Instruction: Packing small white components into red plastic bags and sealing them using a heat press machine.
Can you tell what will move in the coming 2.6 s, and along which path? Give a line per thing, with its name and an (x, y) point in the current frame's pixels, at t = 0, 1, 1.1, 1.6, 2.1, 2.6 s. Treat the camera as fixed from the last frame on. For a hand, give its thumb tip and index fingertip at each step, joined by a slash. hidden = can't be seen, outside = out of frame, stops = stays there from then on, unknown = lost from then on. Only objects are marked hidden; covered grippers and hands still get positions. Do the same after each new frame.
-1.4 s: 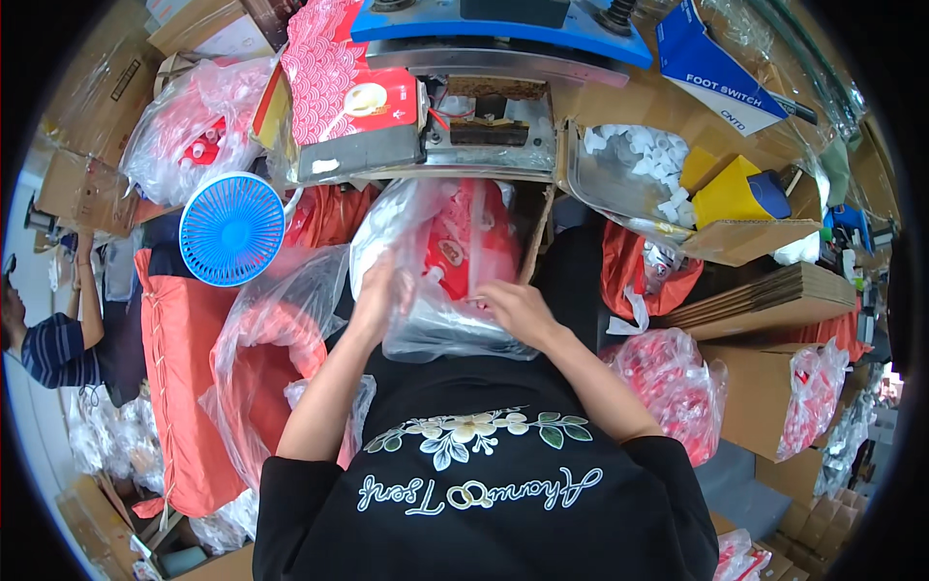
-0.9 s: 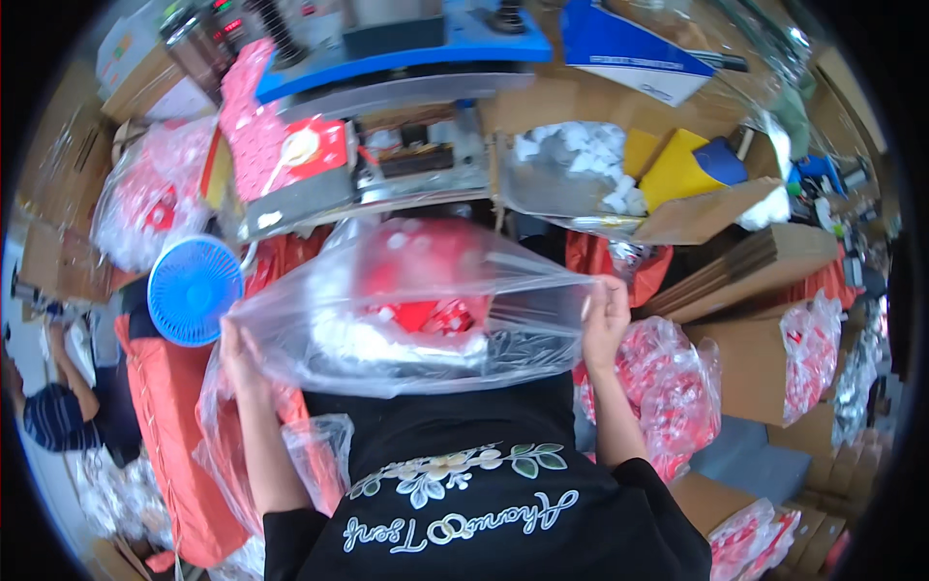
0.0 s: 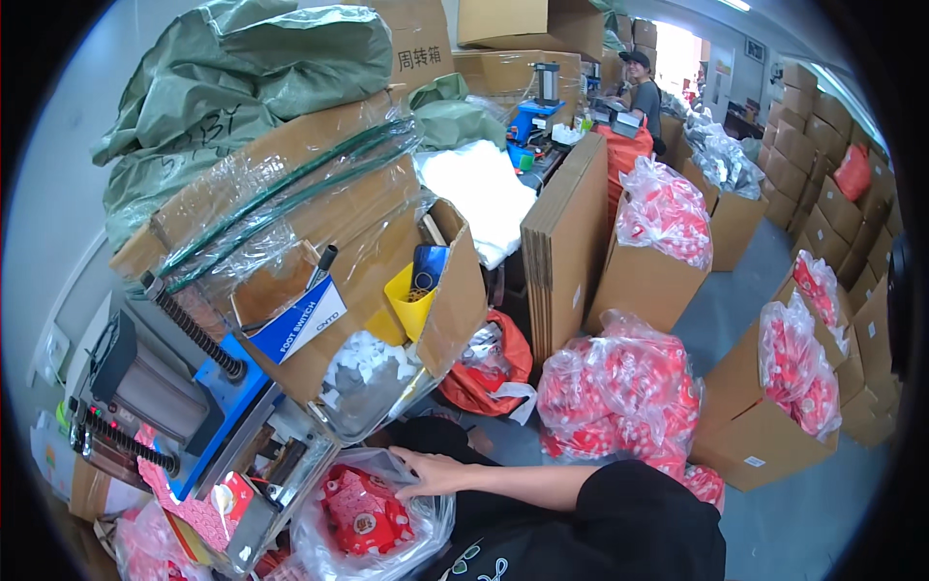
left hand: outside/(282, 565) (370, 532)/(361, 512) (375, 530)/(371, 517) (328, 512)/(346, 511) (330, 517)/(352, 516) (342, 543)/(344, 536)
right hand: (400, 497)/(392, 444) (363, 537)/(357, 540) (362, 537)/(352, 539) (347, 523)/(337, 519) (345, 522)/(341, 518) (355, 561)/(355, 555)

